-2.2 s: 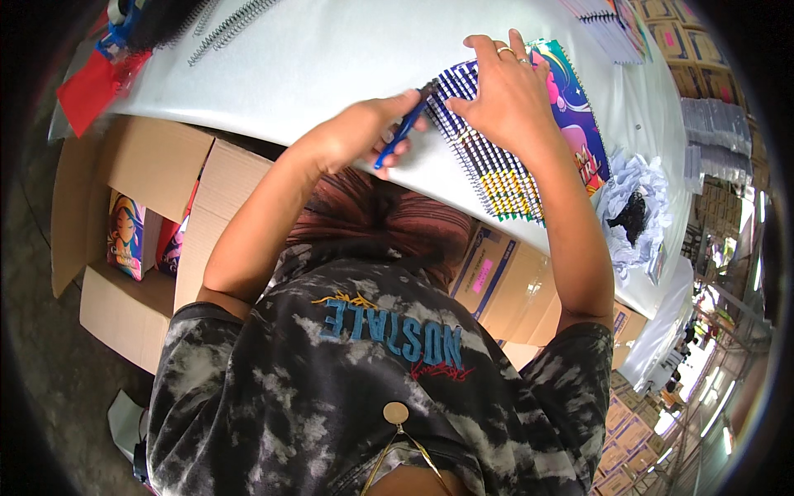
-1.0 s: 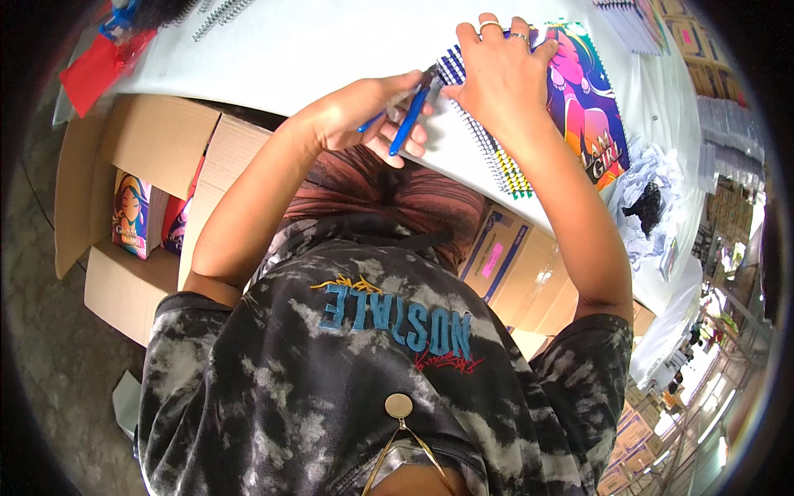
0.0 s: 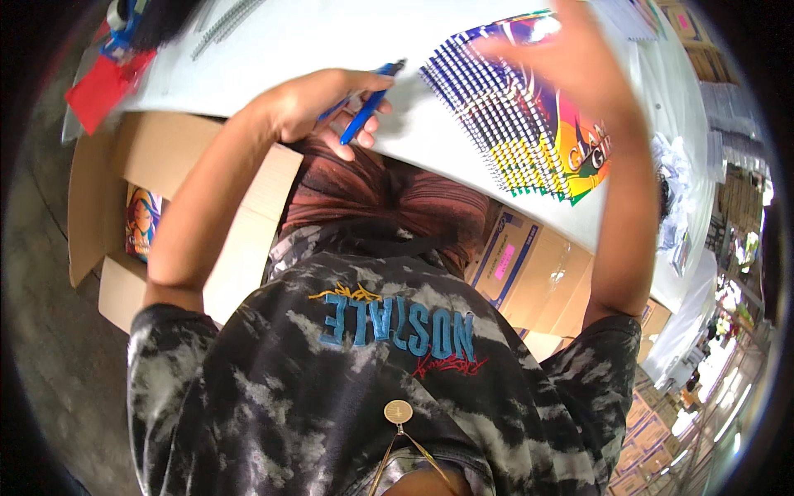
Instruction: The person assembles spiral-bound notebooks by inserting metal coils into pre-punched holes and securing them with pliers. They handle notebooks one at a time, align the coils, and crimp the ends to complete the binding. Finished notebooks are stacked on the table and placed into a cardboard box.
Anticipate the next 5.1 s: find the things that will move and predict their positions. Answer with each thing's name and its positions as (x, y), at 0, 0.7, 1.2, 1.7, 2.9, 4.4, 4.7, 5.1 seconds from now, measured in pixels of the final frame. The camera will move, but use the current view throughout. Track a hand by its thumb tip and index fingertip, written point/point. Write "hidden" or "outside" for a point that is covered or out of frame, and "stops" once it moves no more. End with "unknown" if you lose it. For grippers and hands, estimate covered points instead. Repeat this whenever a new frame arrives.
blue-handled pliers: (367, 99) (410, 80) (439, 69) outside (429, 112) (431, 109) (435, 118) (427, 112)
stack of Glam Girl spiral notebooks: (521, 109) (528, 83) (530, 80) (533, 84) (532, 92) stops
left hand: (398, 78)/(389, 111) (533, 19)/(522, 25) (457, 61)/(457, 61) outside (419, 94)/(447, 120) (425, 86)/(451, 121) (429, 88)/(460, 124) (423, 85)/(450, 124)
right hand: (518, 37)/(543, 6) (583, 117)/(551, 99) (614, 104)/(579, 85) (556, 176)/(602, 161) (424, 65)/(425, 53) (438, 57)/(428, 53) (436, 58)/(428, 51) (433, 57)/(421, 53)

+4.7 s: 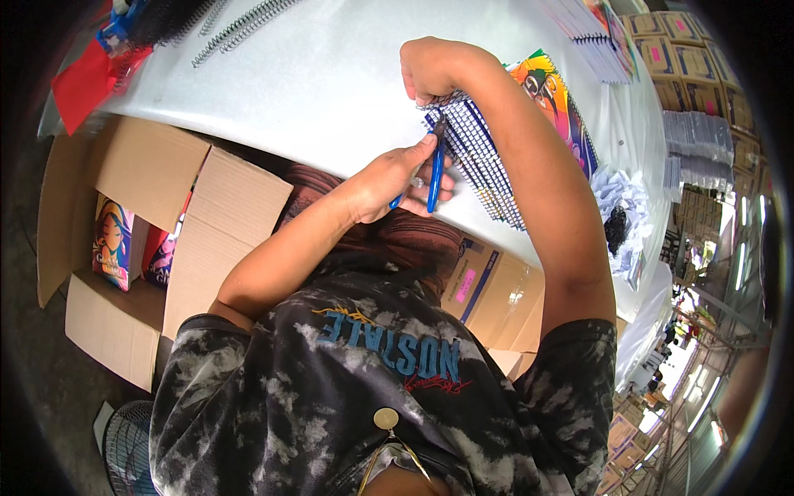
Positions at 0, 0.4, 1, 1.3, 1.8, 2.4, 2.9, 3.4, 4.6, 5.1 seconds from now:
blue-handled pliers: (429, 161) (422, 155) (430, 159) (433, 151) (436, 157) (437, 162) (438, 162) (440, 165) (398, 154) (437, 153)
left hand: (429, 133)/(450, 166) (423, 130)/(440, 166) (430, 132)/(452, 167) (434, 127)/(453, 162) (434, 129)/(456, 166) (437, 134)/(454, 175) (439, 133)/(456, 171) (440, 131)/(459, 173) (392, 126)/(419, 154) (426, 119)/(464, 166)
right hand: (431, 100)/(422, 92) (431, 101)/(418, 93) (442, 99)/(438, 95) (439, 94)/(438, 89) (430, 91)/(434, 87) (424, 89)/(423, 81) (421, 87)/(420, 79) (418, 83)/(418, 76) (672, 215)/(682, 222) (474, 126)/(476, 88)

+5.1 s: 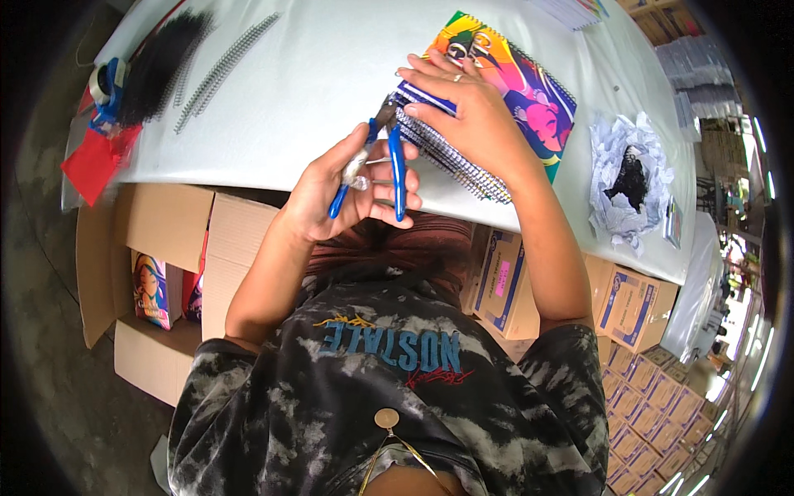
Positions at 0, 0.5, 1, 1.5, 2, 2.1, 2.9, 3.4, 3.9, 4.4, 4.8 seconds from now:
blue-handled pliers: (378, 149) (384, 124) (380, 152) (378, 135) (380, 132) (378, 158) (381, 132) (380, 134) (377, 129) (361, 152) (358, 157)
left hand: (355, 121)/(414, 153) (390, 132)/(378, 144) (380, 131)/(383, 147) (378, 134)/(398, 159) (389, 136)/(388, 150) (374, 126)/(408, 149) (385, 136)/(386, 150) (389, 139)/(374, 151) (386, 134)/(364, 149) (359, 122)/(386, 156) (359, 124)/(387, 158)
right hand: (412, 111)/(404, 74) (415, 112)/(406, 72) (419, 114)/(406, 71) (418, 113)/(404, 62) (422, 123)/(412, 63) (425, 123)/(416, 63) (426, 122)/(416, 42) (423, 115)/(427, 43) (414, 111)/(419, 38) (413, 121)/(404, 42) (409, 104)/(398, 52)

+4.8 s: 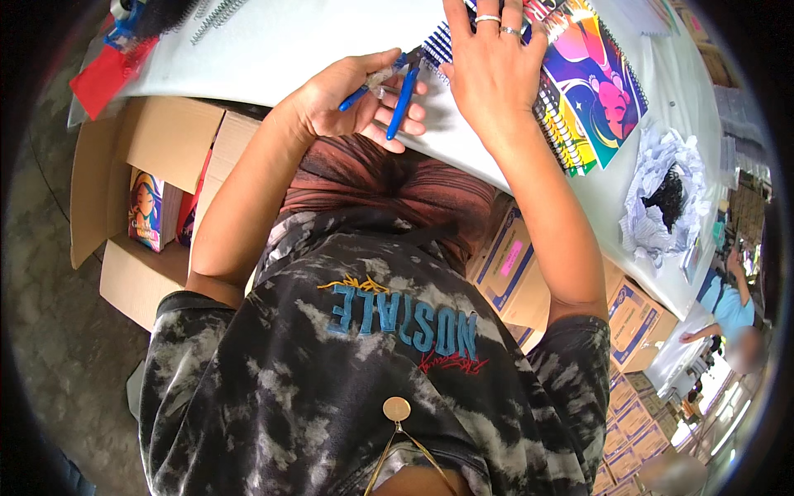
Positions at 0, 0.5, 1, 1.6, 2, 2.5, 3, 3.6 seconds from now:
blue-handled pliers: (392, 87) (385, 81) (383, 90) (302, 14) (214, 18) stops
stack of Glam Girl spiral notebooks: (546, 79) (549, 79) (549, 80) (532, 56) (545, 72) (526, 71) (412, 140) (434, 111)
few loose black spiral coils: (218, 17) (218, 17) (218, 17) (218, 17) outside outside stops
left hand: (400, 52)/(425, 95) (393, 44)/(422, 90) (395, 53)/(413, 97) (303, 29)/(288, 7) outside (462, 70)/(433, 40) (340, 154)/(364, 111) (350, 147)/(357, 69)
right hand: (462, 42)/outside (456, 45)/outside (453, 39)/outside (539, 41)/outside (633, 58)/(602, 63) (587, 77)/(553, 85) (456, 218)/(477, 169) (460, 230)/(481, 150)

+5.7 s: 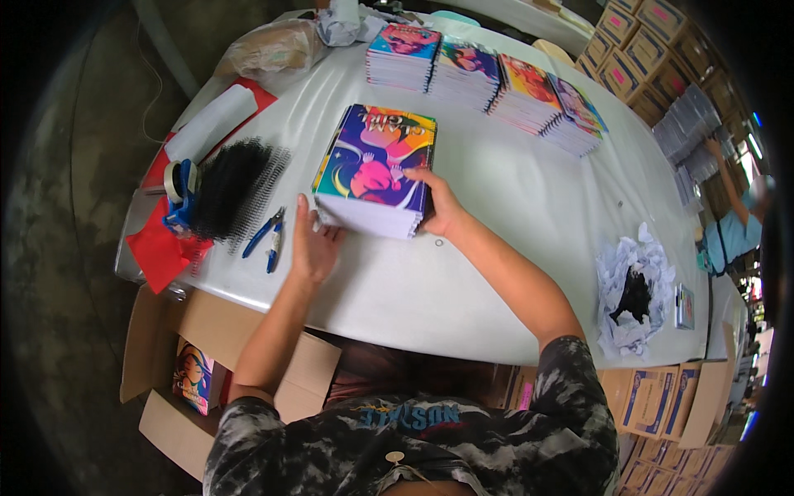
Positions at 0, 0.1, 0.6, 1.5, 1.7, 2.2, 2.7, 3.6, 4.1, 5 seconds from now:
stack of Glam Girl spiral notebooks: (376, 167) (369, 148) (332, 86) (317, 50) (326, 50) (341, 46) (347, 55) stops
small black wire ring clipping: (439, 243) (439, 243) (439, 243) hidden hidden hidden hidden hidden (501, 414) hidden
left hand: (298, 195)/(326, 203) (312, 179)/(332, 182) (308, 122)/(304, 127) (304, 52)/(299, 74) (314, 51)/(304, 75) (338, 48)/(310, 80) (330, 75)/(328, 96) (394, 232)/(392, 219) (499, 386)/(513, 378) (470, 375)/(482, 369)
right hand: (409, 171)/(395, 172) (397, 149)/(383, 151) (354, 103)/(377, 97) (341, 171)/(360, 125) (339, 173)/(356, 127) (339, 175)/(353, 129) (345, 164)/(355, 134) (638, 347)/(648, 339) unknown

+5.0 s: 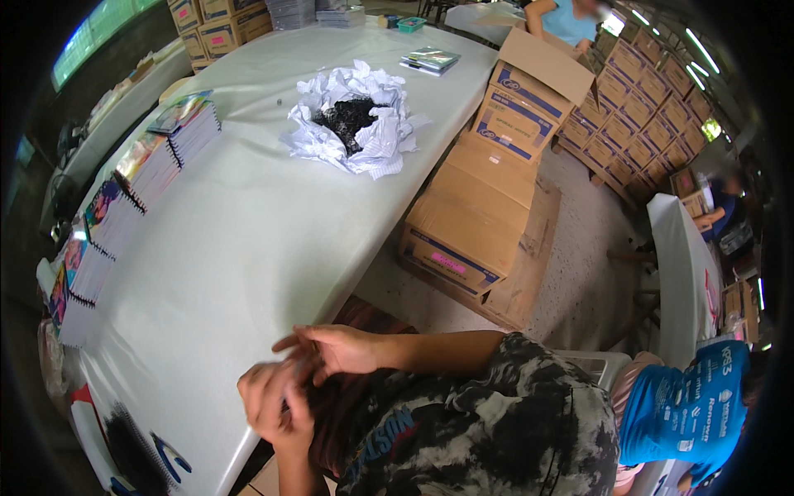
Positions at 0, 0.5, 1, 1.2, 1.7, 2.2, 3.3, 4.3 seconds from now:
left hand: (291, 375)/(285, 360) (221, 356)/(219, 351) (234, 353)/(231, 349) (232, 354)/(230, 349) (233, 357)/(230, 352) (270, 432)/(264, 424) outside outside
right hand: (298, 333)/(281, 350) (387, 142)/(370, 117) (369, 69)/(402, 59) (375, 148)/(405, 123) (268, 255)/(256, 225) (268, 273)/(253, 259) outside outside

